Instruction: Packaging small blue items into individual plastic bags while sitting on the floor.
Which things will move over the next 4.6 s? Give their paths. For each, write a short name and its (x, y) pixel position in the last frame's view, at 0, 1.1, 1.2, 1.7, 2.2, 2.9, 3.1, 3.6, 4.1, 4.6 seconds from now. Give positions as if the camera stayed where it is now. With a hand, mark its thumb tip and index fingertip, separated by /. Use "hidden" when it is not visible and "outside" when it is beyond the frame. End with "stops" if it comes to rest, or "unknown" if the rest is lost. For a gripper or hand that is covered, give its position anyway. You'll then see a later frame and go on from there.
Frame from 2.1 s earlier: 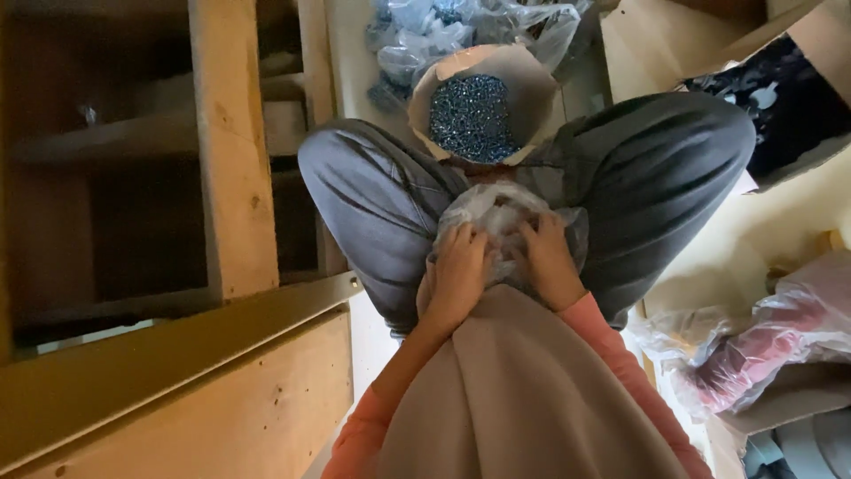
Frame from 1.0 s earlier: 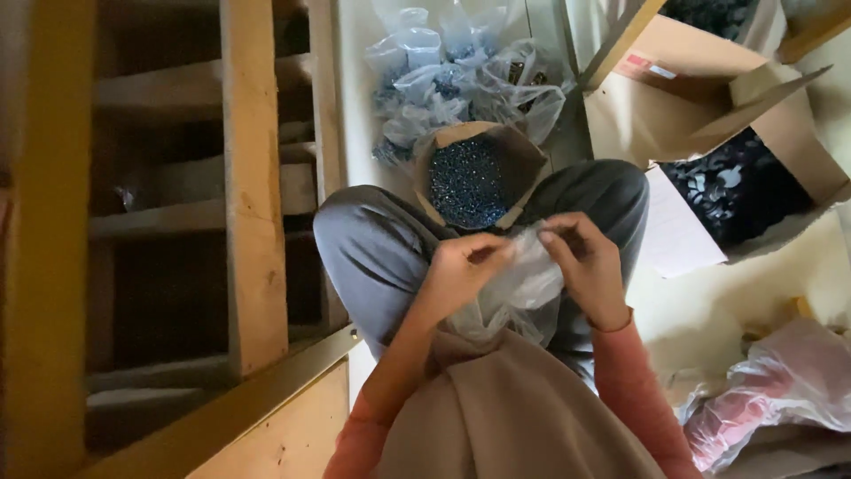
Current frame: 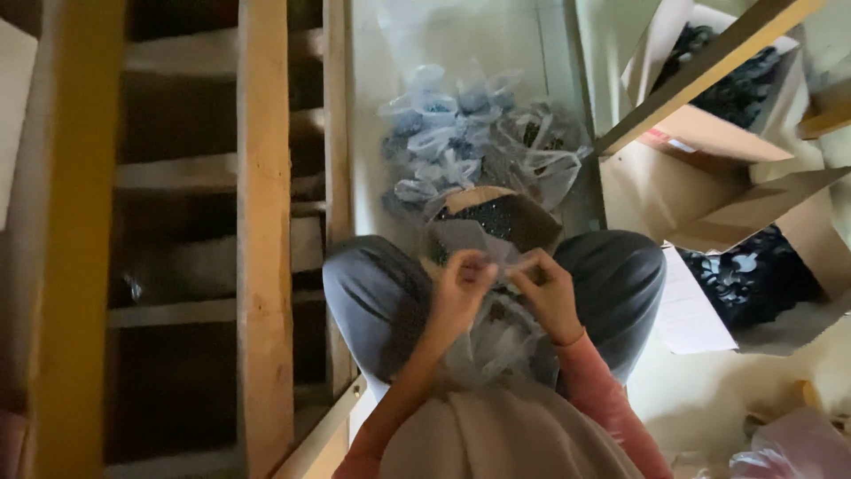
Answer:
small clear plastic bag: (476, 249) (468, 263) (450, 256) (445, 243) (444, 246) (448, 258) (448, 257) (456, 249) (453, 245) (472, 246)
handful of small blue items: hidden hidden hidden hidden hidden (483, 242) (491, 250) (498, 242) (504, 248) (504, 263)
left hand: (492, 269)/(479, 257) (454, 274)/(446, 258) (441, 267)/(438, 249) (432, 264)/(436, 256) (427, 250)/(437, 239) (435, 259)/(445, 248) (436, 249)/(444, 241) (449, 237)/(450, 235) (450, 242)/(441, 230) (459, 242)/(462, 239)
right hand: (507, 274)/(516, 271) (471, 286)/(469, 274) (477, 260)/(478, 250) (454, 227)/(466, 217) (470, 280)/(465, 245) (478, 251)/(475, 251) (495, 233)/(485, 235) (509, 229)/(496, 225) (501, 226)/(494, 237) (499, 243)/(486, 242)

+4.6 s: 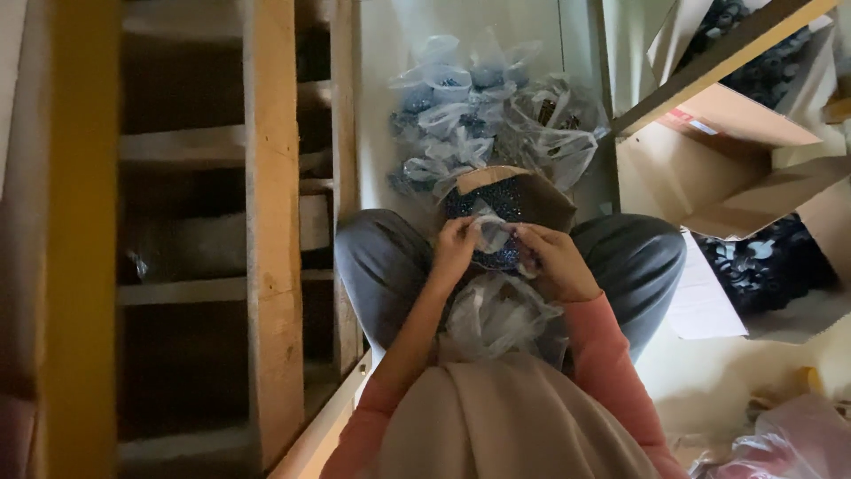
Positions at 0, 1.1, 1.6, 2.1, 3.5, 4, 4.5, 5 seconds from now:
handful of small blue items: (524, 250) (517, 262) hidden hidden hidden hidden (525, 231) (515, 242)
left hand: (475, 227)/(477, 224) (486, 226)/(486, 227) stops
right hand: (520, 228)/(506, 228) (506, 216)/(485, 209) (496, 225)/(482, 207) (515, 213)/(509, 213) (516, 214)/(504, 233) (507, 227)/(496, 211) (527, 216)/(507, 204) (518, 241)/(504, 224)

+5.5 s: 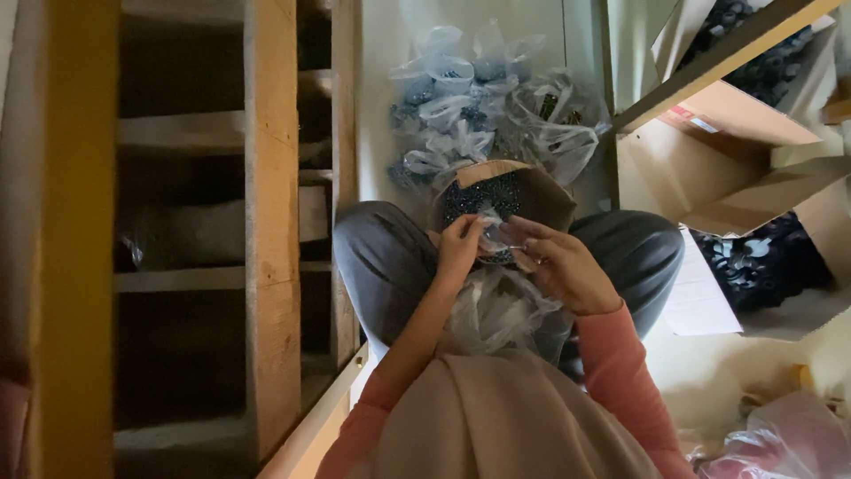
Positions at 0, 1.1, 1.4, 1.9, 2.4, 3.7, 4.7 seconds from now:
small clear plastic bag: (491, 233) (480, 232) (475, 223) (474, 221) (485, 224) (466, 209) (469, 217)
handful of small blue items: (523, 245) (538, 232) (522, 232) (515, 239) (522, 249) hidden hidden
left hand: (480, 221)/(487, 222) (470, 231)/(479, 225) (470, 228)/(472, 209) (473, 230)/(476, 205) (482, 243)/(491, 210) (456, 212)/(471, 196) (458, 209)/(474, 202)
right hand: (524, 243)/(510, 215) (568, 206)/(521, 201) (548, 207)/(508, 197) (544, 219)/(505, 216) (545, 217)/(505, 223) (486, 226)/(498, 217) (534, 203)/(517, 209)

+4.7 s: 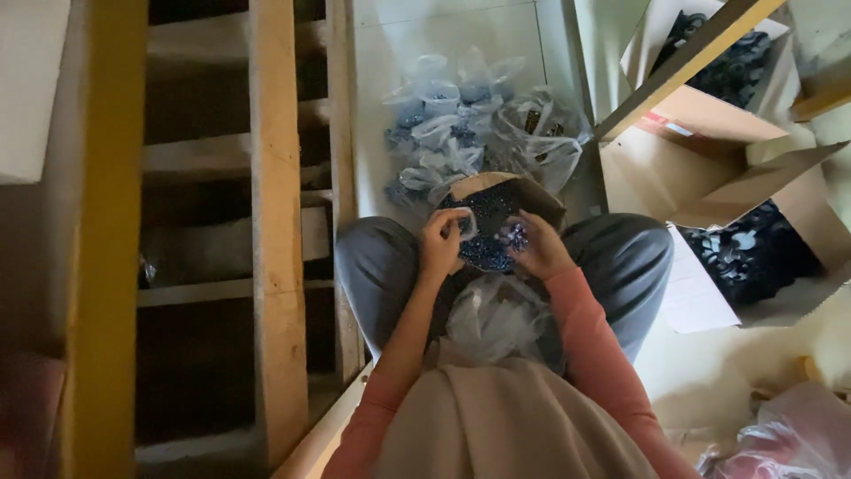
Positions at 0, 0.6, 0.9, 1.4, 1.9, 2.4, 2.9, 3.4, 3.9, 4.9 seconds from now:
handful of small blue items: (513, 236) (505, 230) (481, 231) (493, 242) hidden hidden hidden hidden hidden hidden
right hand: (524, 210)/(508, 217) (501, 233)/(490, 213) (468, 231)/(458, 213) (488, 229)/(470, 210) (455, 216)/(448, 206) (459, 219)/(453, 210) (474, 216)/(464, 211) (469, 210)/(466, 206) (465, 225)/(455, 207) (459, 209)/(460, 214)

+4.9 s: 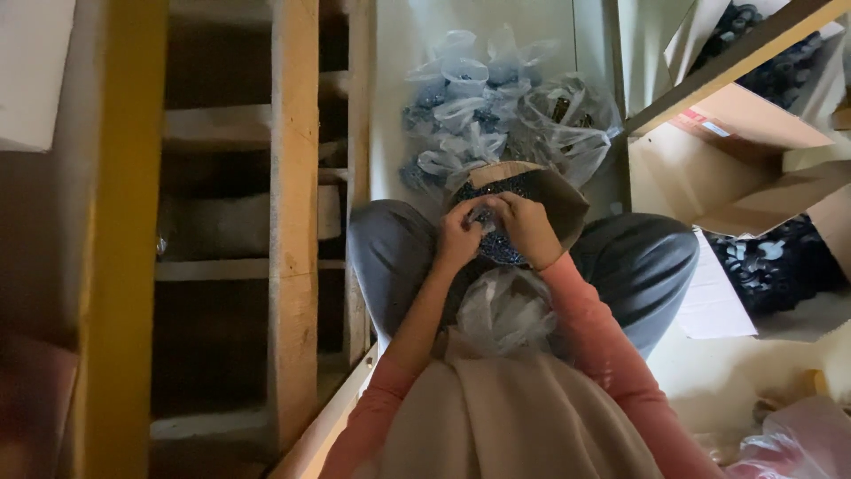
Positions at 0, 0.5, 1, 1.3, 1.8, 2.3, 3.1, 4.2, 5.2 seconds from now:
handful of small blue items: hidden hidden hidden (530, 216) (528, 236) (519, 228) hidden hidden hidden
left hand: (471, 222)/(488, 197) (473, 220)/(486, 199) (478, 219)/(480, 199) (473, 219)/(494, 195) (481, 215)/(497, 196) (481, 219)/(500, 192) (479, 219)/(497, 194) (481, 208)/(488, 196) (477, 214)/(488, 190)
right hand: (487, 198)/(486, 203) (495, 194)/(486, 196) (493, 190)/(484, 191) (535, 188)/(523, 199) (530, 228)/(520, 213) (524, 225)/(512, 205) (517, 223)/(515, 193) (480, 246)/(500, 218) (529, 231)/(522, 226)

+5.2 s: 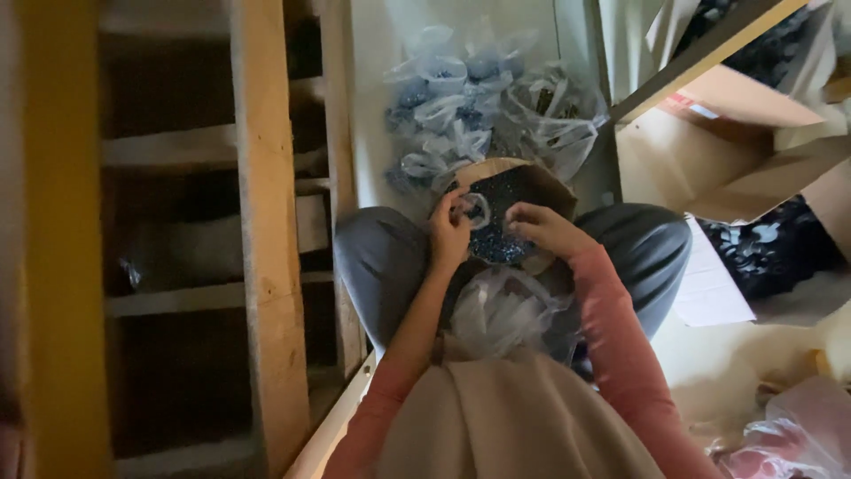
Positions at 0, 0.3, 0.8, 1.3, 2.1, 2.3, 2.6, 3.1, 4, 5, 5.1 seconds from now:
small clear plastic bag: (471, 212) (474, 210) (477, 223) (480, 228) (478, 219) (476, 213) stops
handful of small blue items: (515, 229) (536, 217) (531, 226) (526, 225) (517, 223) (515, 223) (511, 223) (509, 222) (506, 221) hidden hidden
left hand: (458, 212)/(468, 188) (461, 216)/(471, 189) (463, 222)/(476, 198) (467, 232)/(466, 206) (462, 215)/(459, 191) (460, 209)/(458, 190) (460, 205)/(455, 186) stops
right hand: (512, 226)/(505, 222) (538, 199)/(534, 199) (530, 210)/(520, 200) (493, 228)/(487, 219) (493, 216)/(490, 206) (518, 224)/(507, 203) (507, 205)/(499, 200) (518, 207)/(509, 198) (506, 205)/(495, 195) (485, 201)/(471, 185) (499, 191)/(485, 177)

